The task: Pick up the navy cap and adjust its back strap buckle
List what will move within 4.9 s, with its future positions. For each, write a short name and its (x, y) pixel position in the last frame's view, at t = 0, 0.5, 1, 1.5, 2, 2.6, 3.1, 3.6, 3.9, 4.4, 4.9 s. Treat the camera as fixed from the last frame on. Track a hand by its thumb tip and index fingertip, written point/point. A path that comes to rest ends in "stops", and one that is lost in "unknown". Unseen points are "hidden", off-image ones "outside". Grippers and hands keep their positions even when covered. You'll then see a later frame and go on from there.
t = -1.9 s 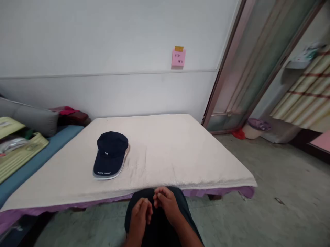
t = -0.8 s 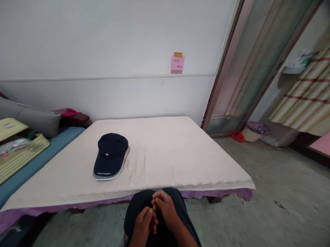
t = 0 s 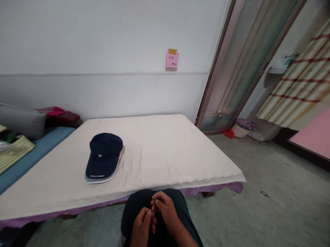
right hand: (154, 200)/(154, 200) (155, 211)/(154, 210) (156, 213)/(157, 215) (156, 217)/(155, 217) (148, 218)/(149, 218) (147, 217)/(147, 217) (147, 214)/(147, 214) (157, 178)/(156, 175) (160, 164)/(159, 172) (187, 126)/(167, 154) (188, 129)/(170, 156)

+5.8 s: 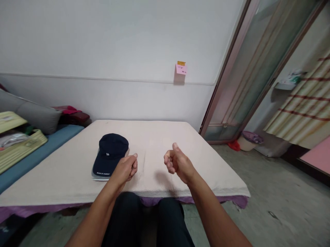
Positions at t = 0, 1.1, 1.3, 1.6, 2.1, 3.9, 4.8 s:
navy baseball cap: (110, 154) (110, 154) (110, 154) (110, 154) (110, 154) hidden (169, 154)
left hand: (137, 154)/(135, 167) (108, 177)/(106, 176) (106, 176)/(105, 175) (102, 176)/(101, 175) (93, 171)/(94, 170) unknown
right hand: (174, 143)/(166, 161) (165, 186)/(164, 186) (166, 185)/(165, 185) (167, 185)/(166, 184) (166, 184)/(165, 185) (167, 185)/(165, 184) (179, 161)/(170, 161)

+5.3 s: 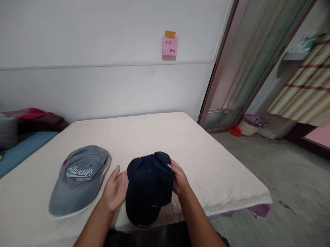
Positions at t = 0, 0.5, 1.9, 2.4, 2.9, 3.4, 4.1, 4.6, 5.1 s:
navy baseball cap: (149, 187) (144, 184) (143, 188) (145, 197) (144, 197) (141, 199) (141, 202) stops
left hand: (128, 170)/(136, 172) (121, 166)/(124, 167) (131, 183)/(130, 177) (142, 178)/(144, 167) (139, 167)/(139, 167) (139, 166)/(141, 170) (142, 172)/(143, 173) stops
right hand: (166, 166)/(163, 159) (170, 173)/(162, 164) (162, 177)/(155, 168) (164, 159)/(160, 160) (166, 156)/(165, 154) (150, 167)/(150, 175) (150, 175)/(148, 175) (149, 171)/(151, 177) (149, 173)/(152, 178)

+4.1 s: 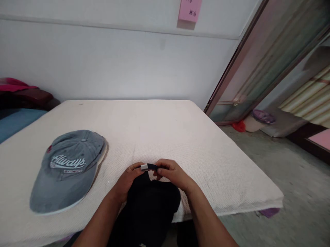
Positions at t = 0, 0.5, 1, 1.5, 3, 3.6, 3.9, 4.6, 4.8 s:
left hand: (147, 168)/(148, 168) (147, 169)/(149, 167) (147, 169)/(147, 167) (146, 170)/(146, 167) (148, 173)/(150, 172) stops

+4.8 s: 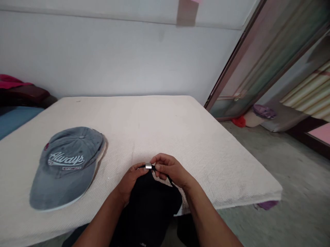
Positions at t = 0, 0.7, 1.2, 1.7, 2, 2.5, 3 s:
left hand: (150, 169)/(153, 168) (150, 168)/(145, 168) (147, 167)/(146, 169) (150, 172)/(146, 169) (150, 172)/(147, 167) (150, 171)/(147, 166) (152, 173)/(149, 169)

